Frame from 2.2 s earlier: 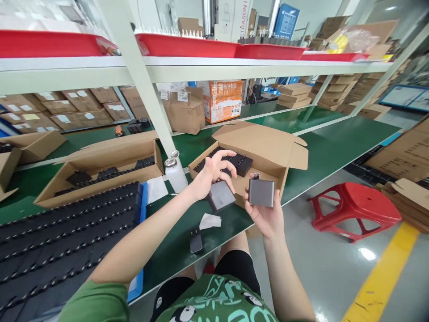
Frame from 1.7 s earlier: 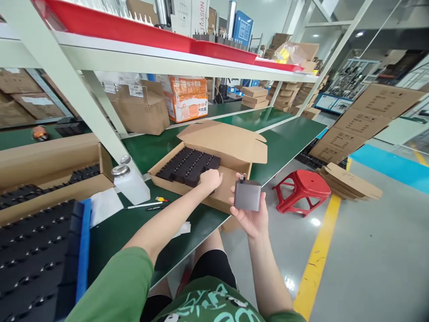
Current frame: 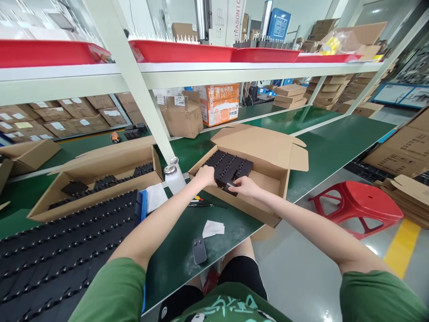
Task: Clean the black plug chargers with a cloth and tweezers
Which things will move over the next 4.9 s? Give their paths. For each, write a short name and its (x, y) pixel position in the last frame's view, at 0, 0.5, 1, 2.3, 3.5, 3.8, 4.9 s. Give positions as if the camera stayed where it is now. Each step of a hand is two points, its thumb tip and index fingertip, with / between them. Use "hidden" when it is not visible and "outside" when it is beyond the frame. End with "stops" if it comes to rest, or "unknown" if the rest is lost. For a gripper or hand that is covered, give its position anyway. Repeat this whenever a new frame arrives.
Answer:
black plug charger: (200, 251) (200, 251) (201, 247) (170, 265) hidden hidden hidden
left hand: (219, 179)/(216, 173) (217, 176)/(213, 171) (209, 172)/(205, 172) (178, 303)/(158, 242) (85, 319)/(88, 305) outside/(62, 293) (164, 293)/(149, 271)
right hand: (228, 187)/(230, 184) (225, 187)/(228, 182) (195, 257)/(199, 236) (178, 248)/(166, 267) unknown

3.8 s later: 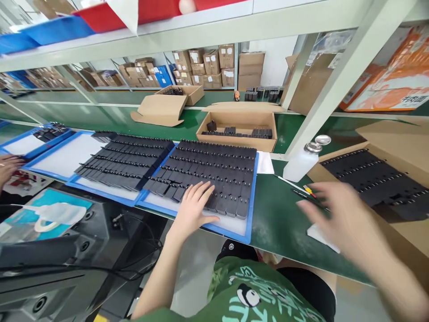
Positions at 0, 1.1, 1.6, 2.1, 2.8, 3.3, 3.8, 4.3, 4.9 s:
white cleaning cloth: (320, 237) (320, 237) (321, 231) (300, 251) (282, 238) (281, 245) (357, 247) (317, 225) (341, 262)
black plug charger: hidden hidden (289, 233) (287, 236) (286, 231) (287, 233) (285, 237) (284, 237) (304, 241)
left hand: (220, 217)/(215, 189) (281, 251)/(273, 223) (289, 257)/(285, 215) (283, 243)/(284, 223) (277, 239)/(281, 220) (277, 237)/(281, 218) (284, 246)/(283, 222) (284, 247)/(283, 223) (306, 256)/(305, 225)

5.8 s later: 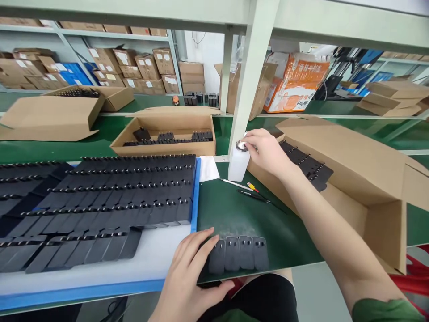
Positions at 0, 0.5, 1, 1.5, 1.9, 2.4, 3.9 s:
white cleaning cloth: (243, 144) (268, 155) (249, 211) (234, 259) (252, 254) (261, 262) (240, 259)
black plug charger: (217, 256) (231, 252) (227, 255) (222, 257) (218, 253) (218, 255) (220, 256)
black plug charger: (232, 254) (240, 251) (237, 248) (234, 245) (232, 250) stops
left hand: (224, 268)/(218, 236) (240, 269)/(239, 233) (237, 250)/(246, 235) (225, 255)/(232, 236) (222, 265)/(222, 233) (219, 262)/(221, 236) (232, 260)/(232, 235)
right hand: (249, 140)/(241, 145) (268, 161)/(259, 151) (246, 279)/(232, 263) (240, 279)/(228, 260) (266, 272)/(250, 246) (276, 278)/(258, 250) (247, 284)/(233, 262)

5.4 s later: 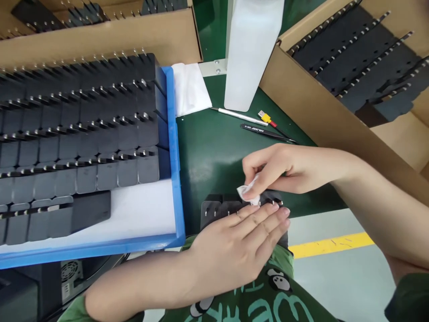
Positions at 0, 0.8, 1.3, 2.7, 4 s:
white cleaning cloth: (249, 191) (280, 187) (302, 208) (311, 253) hidden
black plug charger: (210, 213) (210, 213) (234, 219) (207, 221) (203, 229)
left hand: (267, 243)/(288, 221) (264, 240)/(286, 220) (245, 234)/(248, 187) (222, 243)/(216, 198) (209, 241)/(202, 213)
right hand: (260, 182)/(250, 207) (292, 186)/(280, 199) (307, 210)/(304, 203) (310, 241)/(298, 223) unknown

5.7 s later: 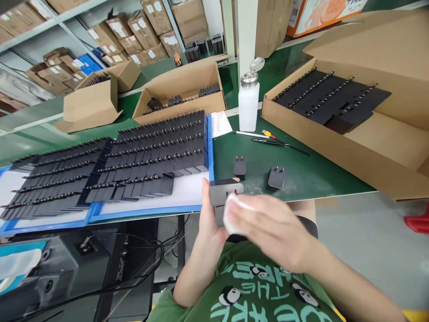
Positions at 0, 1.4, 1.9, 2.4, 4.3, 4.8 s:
white cleaning cloth: (233, 215) (241, 213) (246, 215) (246, 213) (240, 208) (258, 171)
black plug charger: (226, 192) hidden (231, 194) (227, 195) (219, 193) (230, 208)
black plug charger: (221, 216) hidden (228, 221) (229, 223) (224, 215) (262, 222)
right hand: (270, 212)/(245, 206) (251, 229)/(233, 221) (250, 233)/(238, 225) (254, 227)/(235, 222) (253, 220)/(234, 207) (234, 231)/(234, 182)

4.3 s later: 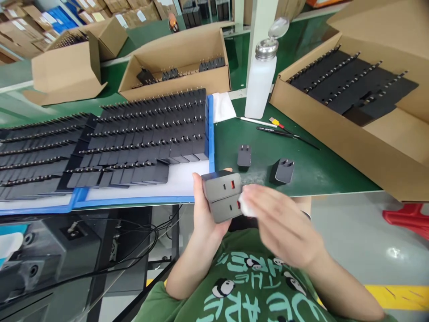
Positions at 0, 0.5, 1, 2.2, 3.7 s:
white cleaning cloth: (247, 204) (267, 163) stops
black plug charger: (222, 185) (237, 205) (231, 216) (228, 203) (311, 200)
black plug charger: (225, 208) (271, 222) (289, 193) (344, 167) (333, 190)
left hand: (193, 167)/(229, 173) (235, 269)/(226, 169) (246, 314)/(200, 174) (234, 268)/(209, 180) (396, 274)/(332, 161)
right hand: (259, 216)/(240, 203) (241, 230)/(243, 176) (321, 198)/(275, 180) (375, 160)/(319, 151) (298, 209)/(333, 174)

